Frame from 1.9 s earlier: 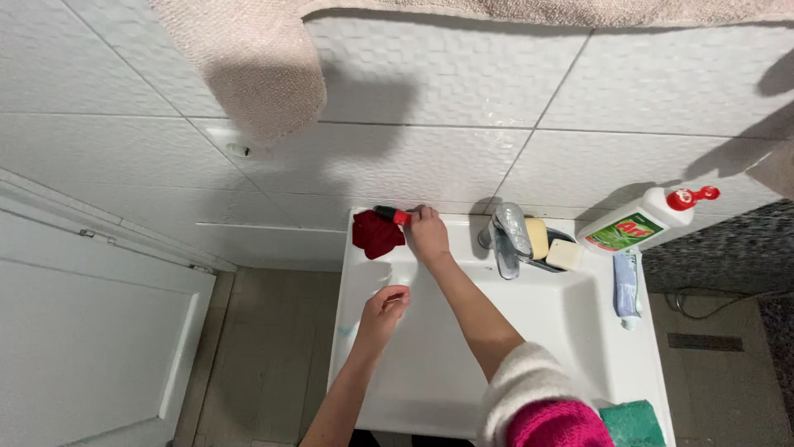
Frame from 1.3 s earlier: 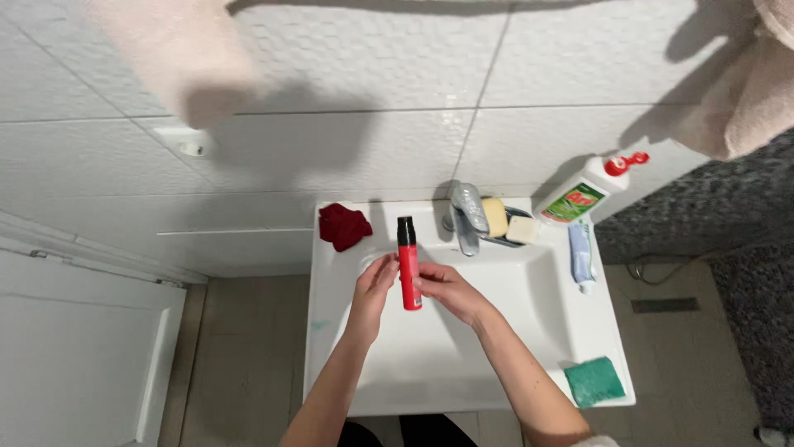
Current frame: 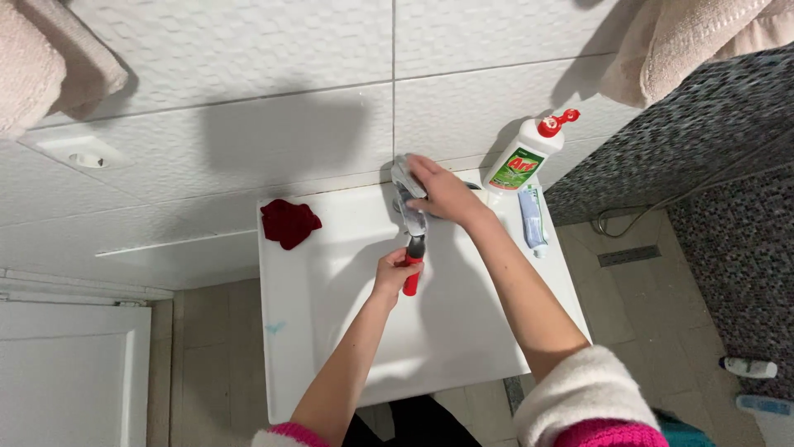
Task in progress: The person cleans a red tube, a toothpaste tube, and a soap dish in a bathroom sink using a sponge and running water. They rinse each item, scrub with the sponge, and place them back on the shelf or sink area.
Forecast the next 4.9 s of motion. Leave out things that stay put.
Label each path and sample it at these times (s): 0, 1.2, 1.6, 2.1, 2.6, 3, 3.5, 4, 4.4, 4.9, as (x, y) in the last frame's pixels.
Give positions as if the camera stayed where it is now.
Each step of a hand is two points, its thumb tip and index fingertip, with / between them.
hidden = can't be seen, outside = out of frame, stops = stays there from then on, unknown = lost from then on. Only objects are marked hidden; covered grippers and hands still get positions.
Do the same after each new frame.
red tube with black cap: (414, 264) (422, 275) (416, 259) (423, 242) (428, 240) (428, 241) (430, 251) (433, 248) (423, 248) (402, 263)
left hand: (426, 266)/(417, 251) (429, 267)/(423, 257) (424, 259)/(421, 251) (422, 250)/(416, 242) (404, 239)/(414, 244) (401, 230)/(410, 230) (418, 233)/(419, 230) (421, 237)/(423, 231) (401, 232)/(408, 227) (392, 279)/(396, 261)
right hand: (410, 204)/(406, 163) (413, 244)/(418, 234) (413, 248)/(418, 240) (435, 225)/(438, 208) (454, 216)/(453, 208) (452, 237)/(447, 237) (445, 248)/(439, 253) (447, 248)/(441, 252) (443, 249)/(439, 254) (409, 244)/(410, 240)

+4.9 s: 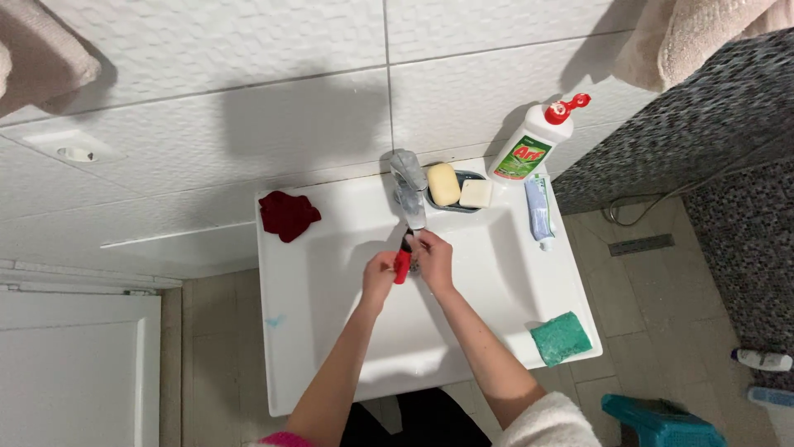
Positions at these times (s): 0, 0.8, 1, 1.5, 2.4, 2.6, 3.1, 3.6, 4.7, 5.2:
red tube with black cap: (403, 257) (436, 248) (451, 243) (440, 260) outside outside outside outside hidden hidden
chrome faucet handle: (407, 168) (407, 168) (407, 168) (398, 172) (411, 188) stops
left hand: (394, 273)/(397, 254) (436, 270)/(427, 251) (417, 268)/(418, 264) (386, 206)/(410, 178) (497, 373)/(502, 376) outside outside outside outside outside
right hand: (411, 237)/(411, 234) (445, 241)/(458, 220) (471, 238)/(486, 223) (465, 270)/(479, 270) outside outside outside outside unknown

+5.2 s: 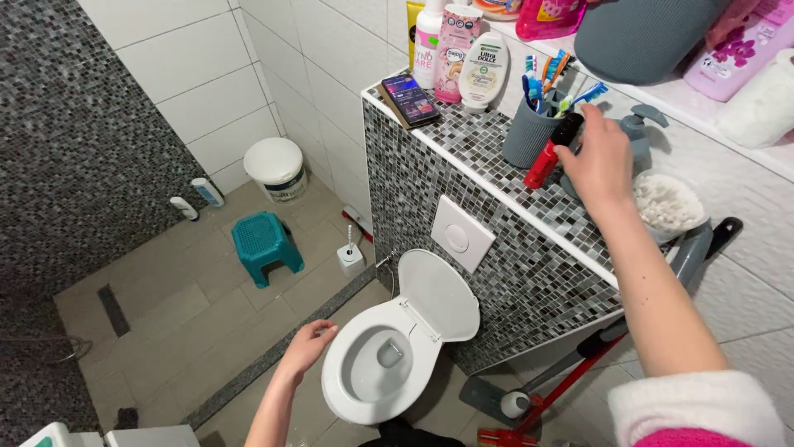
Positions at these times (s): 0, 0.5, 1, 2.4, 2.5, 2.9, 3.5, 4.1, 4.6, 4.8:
red tube with black cap: (552, 150) (538, 159) hidden hidden hidden hidden hidden hidden hidden hidden
white cleaner bottle with red cap: outside outside outside outside outside outside outside (5, 424) (54, 384) (38, 391)
left hand: (336, 325)/(337, 326) (298, 352)/(300, 347) outside outside outside outside outside outside outside outside
right hand: (557, 149)/(584, 106) (441, 242)/(445, 216) outside outside outside outside outside outside (38, 415)/(21, 421) (23, 423)/(13, 425)

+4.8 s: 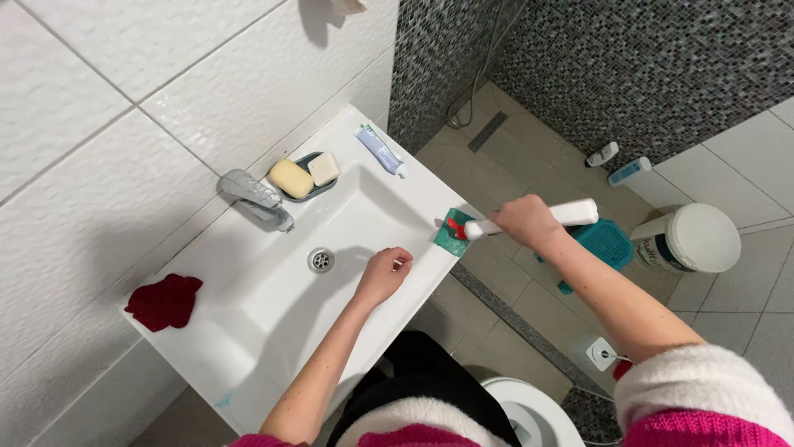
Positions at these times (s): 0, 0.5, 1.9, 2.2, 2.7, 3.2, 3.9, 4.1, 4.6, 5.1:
Colgate toothpaste tube: (381, 150) (381, 150) (372, 161) (380, 172) (345, 259) (315, 273) (321, 269) (321, 270) stops
white cleaner bottle with red cap: (526, 220) (533, 215) (440, 150) (434, 154) stops
chrome faucet handle: (249, 189) (249, 189) (249, 189) (249, 189) (249, 189) (242, 192) (232, 190) stops
left hand: (409, 266)/(411, 261) (406, 261)/(408, 257) (390, 172)/(394, 164) (379, 171)/(379, 157) (337, 241)/(335, 242) (306, 256)/(304, 257) (316, 256)/(312, 254) (315, 258)/(311, 256) (312, 254)/(309, 251) (308, 257)/(307, 251)
right hand: (509, 230)/(506, 221) (522, 223)/(513, 213) (428, 154)/(448, 129) (424, 166)/(446, 137) (360, 224)/(368, 212) (235, 218)/(221, 196) (223, 208)/(227, 188) (216, 209)/(230, 193) (296, 247)/(296, 236) (295, 237)/(297, 233)

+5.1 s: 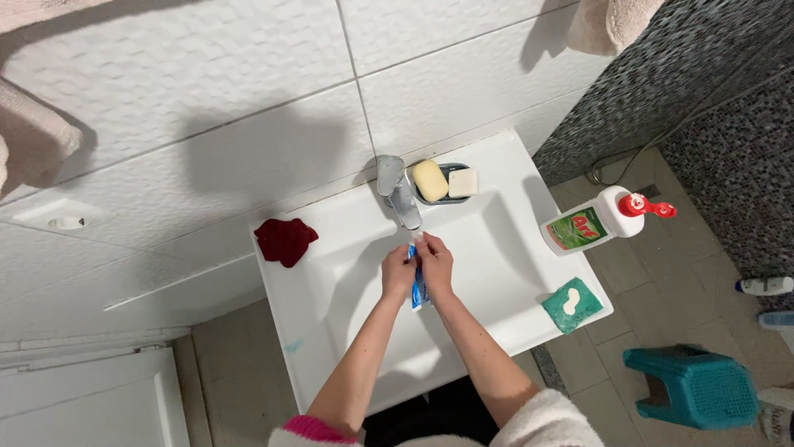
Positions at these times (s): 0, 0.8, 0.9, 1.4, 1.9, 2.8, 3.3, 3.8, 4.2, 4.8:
Colgate toothpaste tube: (417, 276) (419, 276) (420, 278) (414, 248) (415, 243) (422, 239) (415, 248) (425, 237) (427, 240) (421, 249)
left hand: (417, 257)/(417, 250) (419, 256)/(416, 251) (417, 254)/(416, 250) (414, 255)/(414, 247) (417, 252)/(411, 252) (422, 259)/(413, 248) (422, 261)/(419, 267) (424, 261)/(419, 257) (412, 258)/(413, 252) (411, 236)/(414, 235)
right hand: (418, 236)/(420, 232) (413, 235)/(410, 228) (413, 235)/(411, 229) (418, 235)/(420, 230) (427, 219)/(426, 216) (433, 212)/(439, 213) (406, 258)/(409, 241) (421, 233)/(429, 229) (442, 234)/(446, 246) (425, 228)/(423, 223)

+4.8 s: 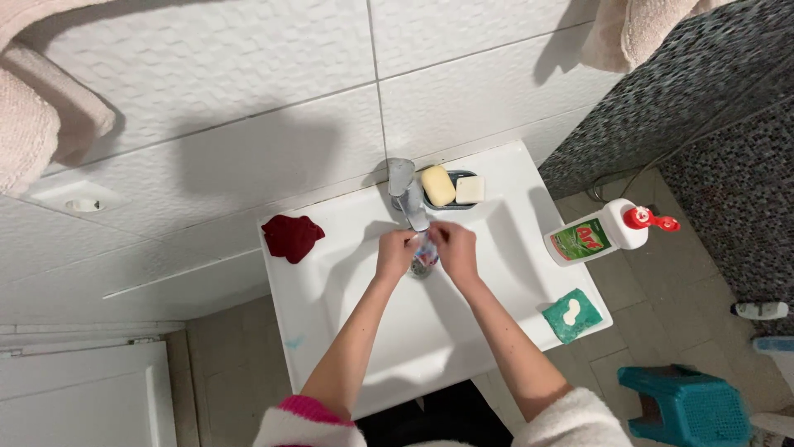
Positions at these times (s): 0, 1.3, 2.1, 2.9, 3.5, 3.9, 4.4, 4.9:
Colgate toothpaste tube: (426, 252) (404, 285) (409, 318) (436, 337) (440, 336) (446, 333) (461, 331) (458, 323)
left hand: (416, 239)/(419, 239) (391, 299)/(385, 292) (394, 336)/(391, 318) (418, 325)/(410, 323) (403, 274)/(405, 277) (381, 204)/(371, 201) (376, 169)/(369, 170) (393, 149)/(389, 150)
right hand: (431, 231)/(429, 227) (396, 306)/(400, 311) (400, 342)/(407, 335) (415, 360)/(425, 356) (432, 352)/(442, 347) (444, 351)/(452, 346) (460, 346)/(466, 341) (458, 338)/(465, 333)

